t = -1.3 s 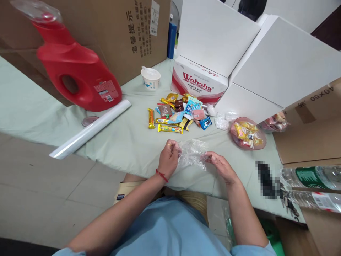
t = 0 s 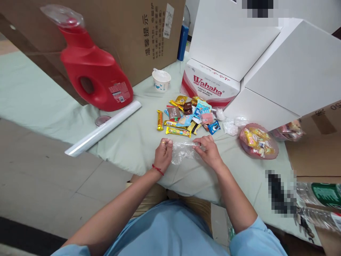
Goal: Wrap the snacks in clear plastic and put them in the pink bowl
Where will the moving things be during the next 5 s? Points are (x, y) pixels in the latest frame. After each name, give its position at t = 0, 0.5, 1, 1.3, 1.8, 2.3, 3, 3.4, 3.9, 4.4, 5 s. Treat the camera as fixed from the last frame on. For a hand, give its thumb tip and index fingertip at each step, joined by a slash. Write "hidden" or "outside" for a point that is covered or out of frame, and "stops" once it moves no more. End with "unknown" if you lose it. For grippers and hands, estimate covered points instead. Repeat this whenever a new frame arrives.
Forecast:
clear plastic wrap sheet: (183, 151) (191, 166) (206, 170) (211, 170) (204, 167) (197, 169) (195, 172) (195, 172) (195, 173) (200, 165) (200, 171)
light blue snack packet: (185, 120) (185, 120) (185, 120) (185, 120) (185, 120) (185, 120) (192, 120) (198, 165) stops
left hand: (172, 141)/(171, 145) (161, 144)/(157, 145) (190, 154)/(193, 157) (195, 164)/(197, 152) (185, 158)/(187, 145) (180, 162)/(186, 150) (182, 166)/(186, 150) (181, 164)/(185, 150) (192, 145)/(185, 147) (182, 132)/(177, 130) (189, 146)/(185, 148)
right hand: (193, 146)/(191, 142) (214, 177)/(207, 180) (218, 187)/(212, 193) (232, 174)/(231, 170) (229, 155)/(232, 151) (222, 183)/(218, 175) (192, 127)/(194, 129) (202, 174)/(202, 163) (197, 173)/(195, 160) stops

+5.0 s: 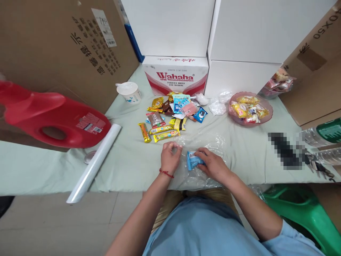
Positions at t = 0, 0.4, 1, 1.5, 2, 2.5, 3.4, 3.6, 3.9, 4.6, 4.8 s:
clear plastic wrap sheet: (197, 165) (194, 163) (201, 162) (200, 164) (200, 164) (198, 161) (197, 147) (197, 147) (192, 153) (196, 154) (199, 152)
light blue snack packet: (195, 160) (197, 157) (209, 155) (214, 156) (200, 153) (200, 153) (200, 153) (200, 153) (200, 153) (195, 154) (195, 153)
left hand: (179, 145)/(177, 148) (167, 147)/(164, 147) (172, 159)/(178, 153) (179, 169)/(177, 156) (176, 171)/(177, 156) (168, 185)/(185, 171) (156, 165)/(159, 157) (191, 169)/(202, 157) (197, 165)/(203, 156) (182, 161)/(177, 158) (187, 158)/(185, 158)
right hand: (199, 165)/(193, 155) (200, 162)/(194, 151) (212, 160)/(206, 150) (218, 161)/(212, 151) (206, 158)/(198, 148) (226, 184)/(220, 168) (212, 128)/(210, 125) (196, 135)/(196, 127) (198, 148)/(190, 146) (199, 166)/(191, 161) (198, 171)/(192, 162)

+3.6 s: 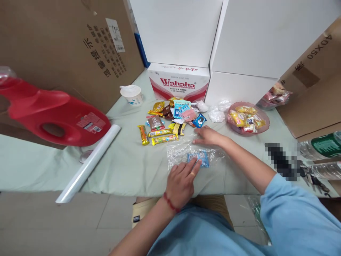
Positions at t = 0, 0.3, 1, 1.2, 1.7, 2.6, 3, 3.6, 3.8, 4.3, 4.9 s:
clear plastic wrap sheet: (194, 153) (189, 159) (193, 161) (197, 159) (205, 155) (186, 153) (190, 151) (239, 108) (238, 106) (241, 107) (241, 107)
light blue snack packet: (198, 159) (197, 160) (192, 160) (193, 159) (198, 157) (187, 153) (190, 151) (239, 107) (238, 106) (241, 107) (241, 107)
clear plastic wrap sheet: (217, 115) (217, 115) (217, 115) (217, 115) (217, 115) (217, 115) (217, 115) (217, 115) (217, 115) (216, 115) (215, 141)
left hand: (188, 175)/(200, 164) (193, 172)/(200, 163) (179, 166)/(174, 163) (184, 164)/(182, 163) (199, 167)/(204, 160) (187, 181)/(193, 170) (159, 174)/(162, 169) (159, 174)/(163, 166) (159, 175)/(162, 167) (159, 175)/(162, 168) (165, 171)/(168, 170)
right hand: (195, 141)/(195, 133) (195, 155)/(188, 152) (196, 173)/(188, 167) (195, 178)/(188, 168) (211, 183)/(199, 170) (180, 157)/(185, 153) (197, 156)/(192, 151) (245, 100)/(242, 103) (246, 98)/(244, 100) (218, 114)/(216, 114) (217, 138)/(218, 140)

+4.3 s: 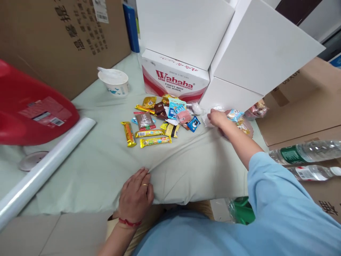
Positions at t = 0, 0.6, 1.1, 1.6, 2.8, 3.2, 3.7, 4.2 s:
clear plastic wrap sheet: (209, 120) (213, 148) (190, 169) (189, 165) (183, 173) (180, 171) (179, 169) (173, 168)
left hand: (148, 183)/(153, 175) (160, 180)/(163, 178) (190, 169)/(184, 171) (178, 169)/(175, 169) (169, 179)/(170, 178) (165, 176)/(159, 177) (165, 165)/(162, 170) (154, 162)/(148, 167)
right hand: (212, 119)/(210, 119) (217, 146)/(216, 147) (199, 170)/(192, 169) (211, 168)/(206, 165) (195, 160)/(196, 163) (198, 159)/(196, 158) (193, 166)/(193, 158) (196, 171)/(191, 171)

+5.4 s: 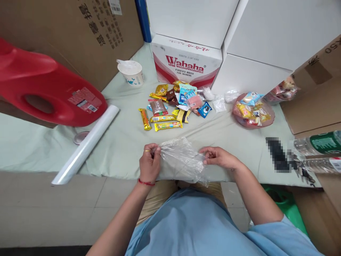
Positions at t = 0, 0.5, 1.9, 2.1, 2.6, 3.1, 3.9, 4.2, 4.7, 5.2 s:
clear plastic wrap sheet: (182, 159) (185, 153) (193, 154) (192, 152) (200, 154) (196, 143) (183, 162) (185, 160) (177, 161) (197, 154)
left hand: (159, 147)/(158, 147) (158, 141)/(156, 140) (186, 152)/(185, 154) (172, 145)/(172, 148) (196, 145)/(198, 142) (168, 138)/(170, 143) (159, 161)/(163, 159) (165, 162)/(170, 161) (162, 160)/(155, 148) (168, 133)/(170, 140)
right hand: (203, 163)/(199, 153) (212, 157)/(214, 159) (197, 146)/(197, 146) (204, 144)/(204, 145) (206, 149)/(206, 150) (219, 152)/(218, 154) (190, 140)/(184, 146) (192, 139)/(190, 141) (179, 147)/(174, 147) (220, 128)/(219, 131)

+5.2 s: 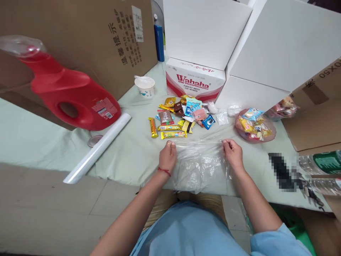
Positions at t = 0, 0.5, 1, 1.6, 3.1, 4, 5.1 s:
flat white snack packet: (189, 119) (189, 119) (189, 119) (189, 119) (189, 117) (197, 145) (200, 156)
left hand: (174, 142)/(175, 148) (184, 152)/(187, 149) (185, 151)/(183, 139) (184, 151)/(181, 138) (184, 151)/(180, 139) (184, 152)/(180, 140) (181, 155)/(181, 144)
right hand: (223, 140)/(222, 143) (217, 142)/(218, 146) (221, 172)/(218, 159) (212, 125)/(208, 123) (194, 121)/(187, 116) (197, 151)/(191, 145) (186, 103)/(185, 103)

